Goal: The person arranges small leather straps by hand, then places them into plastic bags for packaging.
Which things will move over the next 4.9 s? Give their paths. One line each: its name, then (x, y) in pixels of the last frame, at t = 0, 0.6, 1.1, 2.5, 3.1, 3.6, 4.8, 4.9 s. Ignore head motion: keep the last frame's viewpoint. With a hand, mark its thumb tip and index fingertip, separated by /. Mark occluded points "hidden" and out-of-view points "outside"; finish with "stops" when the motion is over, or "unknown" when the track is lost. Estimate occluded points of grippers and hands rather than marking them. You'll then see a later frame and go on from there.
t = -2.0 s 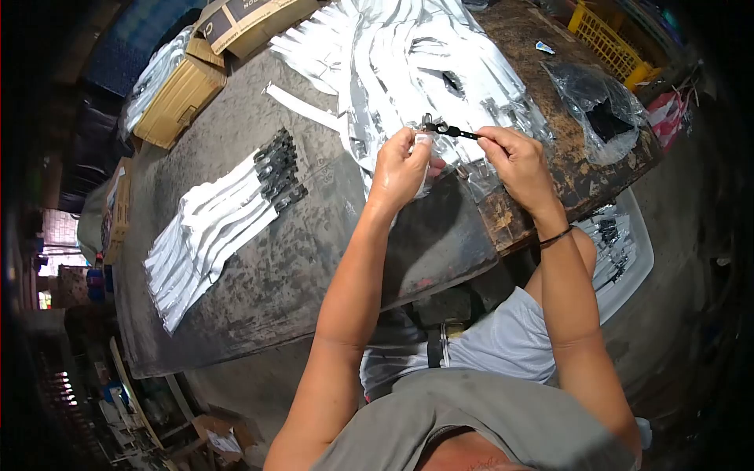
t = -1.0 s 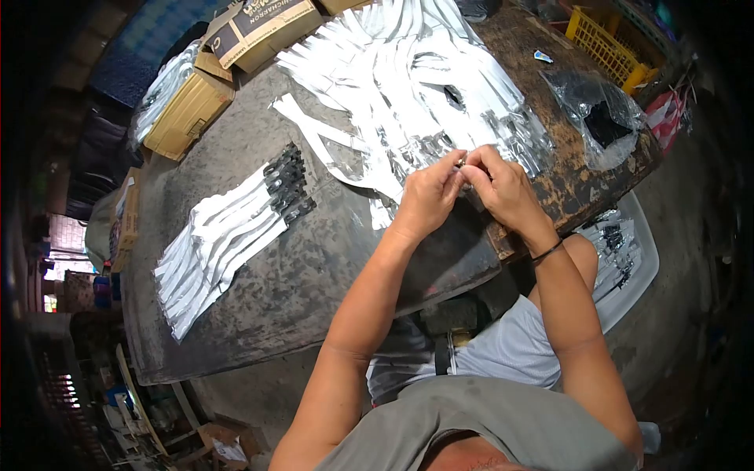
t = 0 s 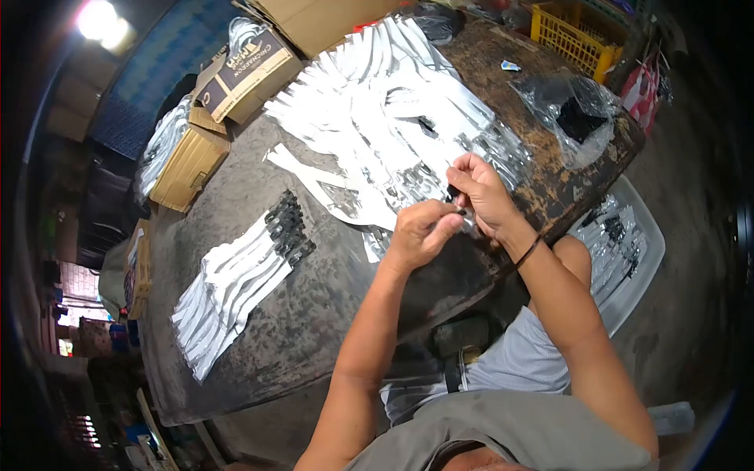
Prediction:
white belt in clear plastic sleeve: (465, 224) (460, 215) (456, 219) (455, 216) (445, 213) (424, 222) (432, 221) (432, 230)
black plastic hang tag: (454, 191) (454, 195) (453, 193) (452, 192) (465, 182) (460, 185) (426, 185) (435, 189)
left hand: (459, 218)/(455, 212) (455, 208)/(455, 201) (449, 204)/(454, 209) (450, 203)/(445, 207) (459, 214)/(445, 173) (441, 205)/(435, 179) (434, 200)/(437, 184) (436, 200)/(437, 180)
right hand: (448, 170)/(450, 173) (450, 178)/(458, 175) (449, 179)/(457, 176) (448, 181)/(456, 179) (466, 160)/(474, 163) (465, 161)/(474, 165) (443, 195)/(442, 175) (440, 202)/(443, 189)

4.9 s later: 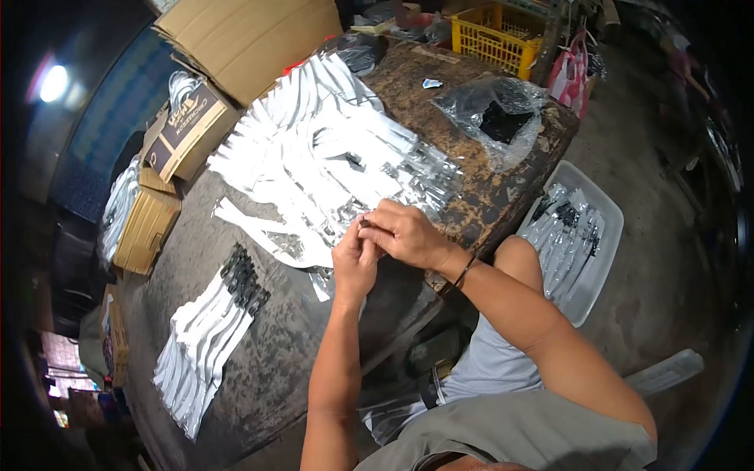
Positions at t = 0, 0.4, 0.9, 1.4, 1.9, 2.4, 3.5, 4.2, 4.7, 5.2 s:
white belt in clear plastic sleeve: (370, 261) (358, 252) (360, 245) (351, 253) (352, 255) (348, 253) (348, 251) (371, 243) (358, 239) (372, 249)
black plastic hang tag: (365, 223) (411, 184) (435, 103) (408, 91) stops
black plastic hang tag: hidden hidden hidden hidden hidden (519, 106) (380, 197) (364, 233) (352, 229) (359, 225)
left hand: (368, 233)/(366, 213) (346, 223)/(347, 216) (351, 222)/(354, 219) (339, 221)/(342, 218) (339, 221)/(345, 217) (334, 219)/(339, 216) (334, 220)/(338, 215) (358, 235)/(353, 225) (349, 230)/(341, 215) (370, 231)/(367, 219)
right hand: (367, 235)/(368, 223) (396, 190)/(397, 190) (428, 87)/(429, 79) (515, 108)/(513, 107) (495, 139)/(499, 132) (516, 103)/(519, 106) (370, 195)/(366, 183) (373, 231)/(368, 227) (371, 226)/(372, 222) (364, 218)/(371, 218)

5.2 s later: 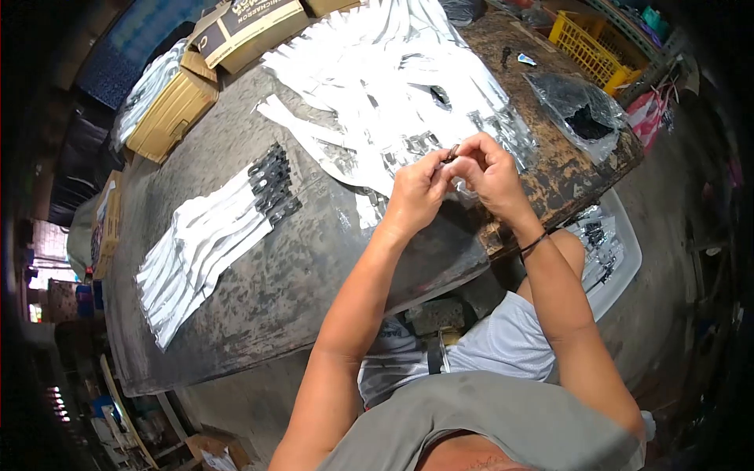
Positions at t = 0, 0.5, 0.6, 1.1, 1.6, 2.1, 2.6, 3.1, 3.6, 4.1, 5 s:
white belt in clear plastic sleeve: (448, 188) (467, 193) (468, 192) (464, 195) (472, 195) (467, 197) (462, 197) (451, 186) (468, 188) (474, 191) (465, 189)
black plastic hang tag: (450, 158) (463, 156) (462, 135) (461, 168) (475, 166) (472, 165) (468, 165) (473, 160) (482, 179) (488, 184) (480, 176)
left hand: (454, 169)/(453, 155) (465, 178)/(464, 175) (465, 173)/(464, 172) (466, 186)/(465, 186) (471, 180)/(472, 178) (469, 178)/(467, 183) (463, 176)/(459, 183) (468, 179)/(457, 160) (473, 188)/(468, 173) (480, 194)/(475, 180) (470, 187)/(470, 170)
right hand: (461, 152)/(463, 156) (469, 132)/(466, 150) (465, 139)/(466, 154) (461, 140)/(459, 156) (474, 142)/(477, 141) (468, 148)/(470, 147) (467, 150)/(469, 149) (476, 137)/(477, 148) (480, 162)/(486, 181) (486, 170)/(496, 188) (481, 164)/(480, 176)

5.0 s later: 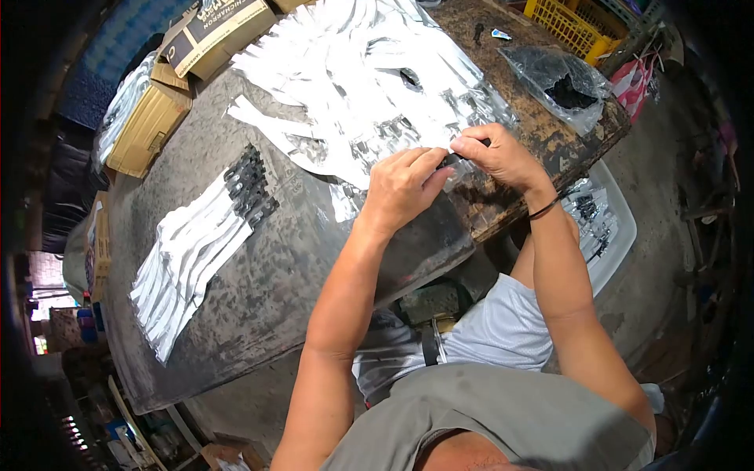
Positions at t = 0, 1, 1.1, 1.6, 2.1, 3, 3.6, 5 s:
white belt in clear plastic sleeve: (441, 172) (411, 167) (405, 167) (410, 170) (412, 170) (418, 164) (413, 177) hidden
black plastic hang tag: (455, 157) (447, 144) (451, 140) (445, 142) (428, 147) (440, 139) (437, 154) hidden
left hand: (446, 169)/(443, 151) (437, 163)/(419, 138) (422, 171)/(406, 152) (431, 158)/(427, 156) (428, 157)/(427, 153) (427, 155)/(427, 159) (437, 173)/(431, 173) unknown
right hand: (454, 144)/(456, 157) (457, 123)/(469, 140) (462, 119)/(469, 132) (450, 125)/(456, 128) (437, 137)/(435, 133) (447, 131)/(448, 130) (447, 145)/(450, 145) unknown

